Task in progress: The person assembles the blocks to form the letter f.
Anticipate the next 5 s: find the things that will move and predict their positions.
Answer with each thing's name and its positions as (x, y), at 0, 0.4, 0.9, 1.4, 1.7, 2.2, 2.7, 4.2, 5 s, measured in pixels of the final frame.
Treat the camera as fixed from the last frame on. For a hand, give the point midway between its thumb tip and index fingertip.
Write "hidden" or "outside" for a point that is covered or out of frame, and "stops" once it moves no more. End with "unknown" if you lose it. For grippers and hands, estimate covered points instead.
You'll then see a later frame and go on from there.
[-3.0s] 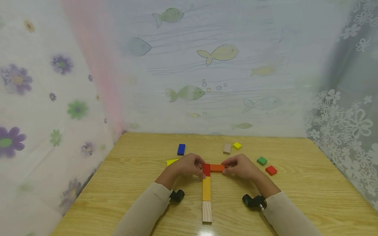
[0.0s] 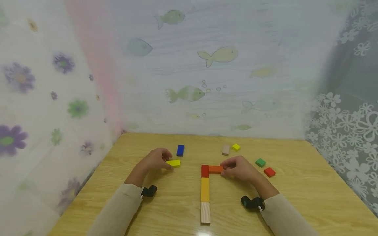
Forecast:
long yellow block: (174, 163) (173, 164) (173, 163) (173, 163) (174, 163) (174, 163) (175, 164) (190, 167) (194, 167)
left hand: (171, 163) (169, 165) (168, 166) (168, 165) (169, 165) (169, 166) (170, 166) (185, 167) (187, 168)

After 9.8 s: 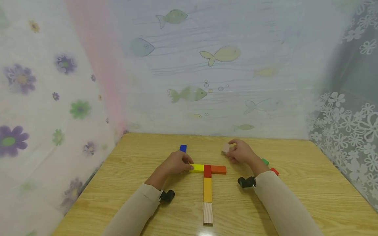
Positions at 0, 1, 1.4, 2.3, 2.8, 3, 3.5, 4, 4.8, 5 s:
short plain wooden block: (226, 148) (220, 147) (215, 151) (208, 157) stops
right hand: (225, 148) (219, 146) (214, 150) (208, 157) stops

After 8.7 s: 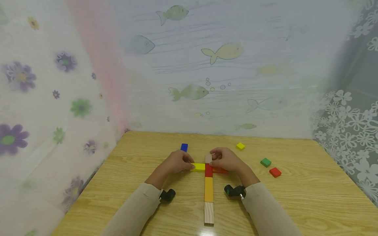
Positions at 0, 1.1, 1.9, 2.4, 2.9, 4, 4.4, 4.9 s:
short plain wooden block: (209, 159) (209, 161) (211, 164) stops
blue block: (184, 147) (184, 147) (184, 147) (184, 147) (184, 147) (185, 154) (186, 154) (192, 150)

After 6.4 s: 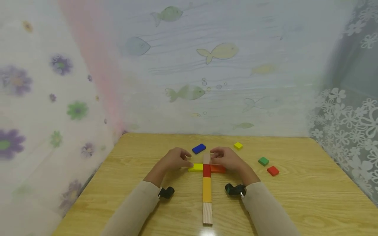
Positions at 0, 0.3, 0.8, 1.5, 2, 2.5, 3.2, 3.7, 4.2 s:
blue block: (199, 149) (199, 149) (199, 149) (199, 149) (199, 150) (202, 150) (211, 150) stops
left hand: (191, 160) (191, 163) (190, 165) (191, 165) (191, 167) stops
right hand: (208, 156) (208, 155) (205, 149) (202, 145) (201, 148) (205, 149) (215, 148) stops

